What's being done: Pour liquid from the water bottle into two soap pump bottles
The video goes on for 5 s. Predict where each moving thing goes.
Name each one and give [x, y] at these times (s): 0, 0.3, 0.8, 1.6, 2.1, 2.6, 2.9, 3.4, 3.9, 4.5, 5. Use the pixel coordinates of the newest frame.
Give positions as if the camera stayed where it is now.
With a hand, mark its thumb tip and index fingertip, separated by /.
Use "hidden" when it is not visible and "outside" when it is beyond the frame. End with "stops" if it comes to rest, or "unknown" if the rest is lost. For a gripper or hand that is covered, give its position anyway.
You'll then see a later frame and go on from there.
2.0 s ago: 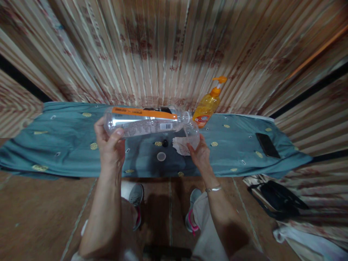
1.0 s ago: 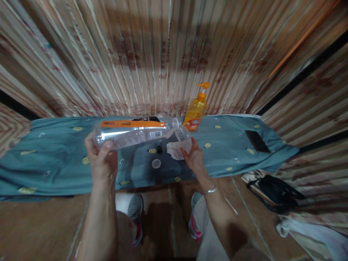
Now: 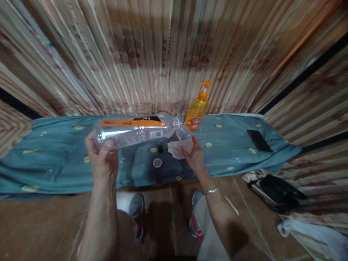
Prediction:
clear water bottle with orange and silver label: [135, 132] [135, 132] [135, 132] [136, 132] [140, 129] [140, 129] [139, 129] [144, 128] [142, 128] [140, 129] [139, 130]
left hand: [117, 143]/[99, 131] [116, 143]/[99, 130] [117, 142]/[102, 131] [117, 142]/[102, 132] [117, 136]/[106, 129] [120, 136]/[111, 129] [121, 137]/[113, 128] [127, 137]/[116, 126] [133, 139]/[114, 127] [130, 139]/[119, 132] [126, 138]/[122, 141]

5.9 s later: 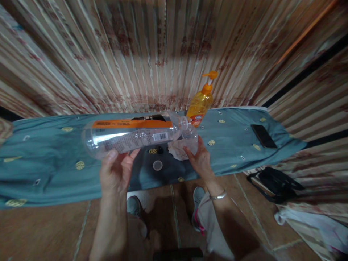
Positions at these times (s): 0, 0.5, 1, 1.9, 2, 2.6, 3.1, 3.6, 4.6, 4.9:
left hand: [120, 146]/[115, 136] [120, 147]/[112, 133] [118, 147]/[115, 138] [118, 148]/[115, 144] [117, 148]/[116, 145] [118, 148]/[115, 142] [118, 147]/[114, 141] [118, 147]/[115, 142] [117, 148]/[112, 139] [116, 148]/[114, 142]

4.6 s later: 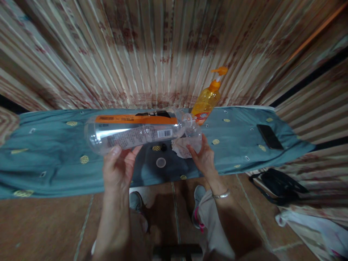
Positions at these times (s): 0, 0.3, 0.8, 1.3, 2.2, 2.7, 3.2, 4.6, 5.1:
left hand: [123, 143]/[118, 134] [123, 143]/[119, 137] [122, 144]/[120, 139] [120, 144]/[119, 141] [121, 144]/[119, 138] [121, 143]/[120, 139] [121, 144]/[120, 141] [121, 144]/[118, 136] [121, 144]/[118, 139]

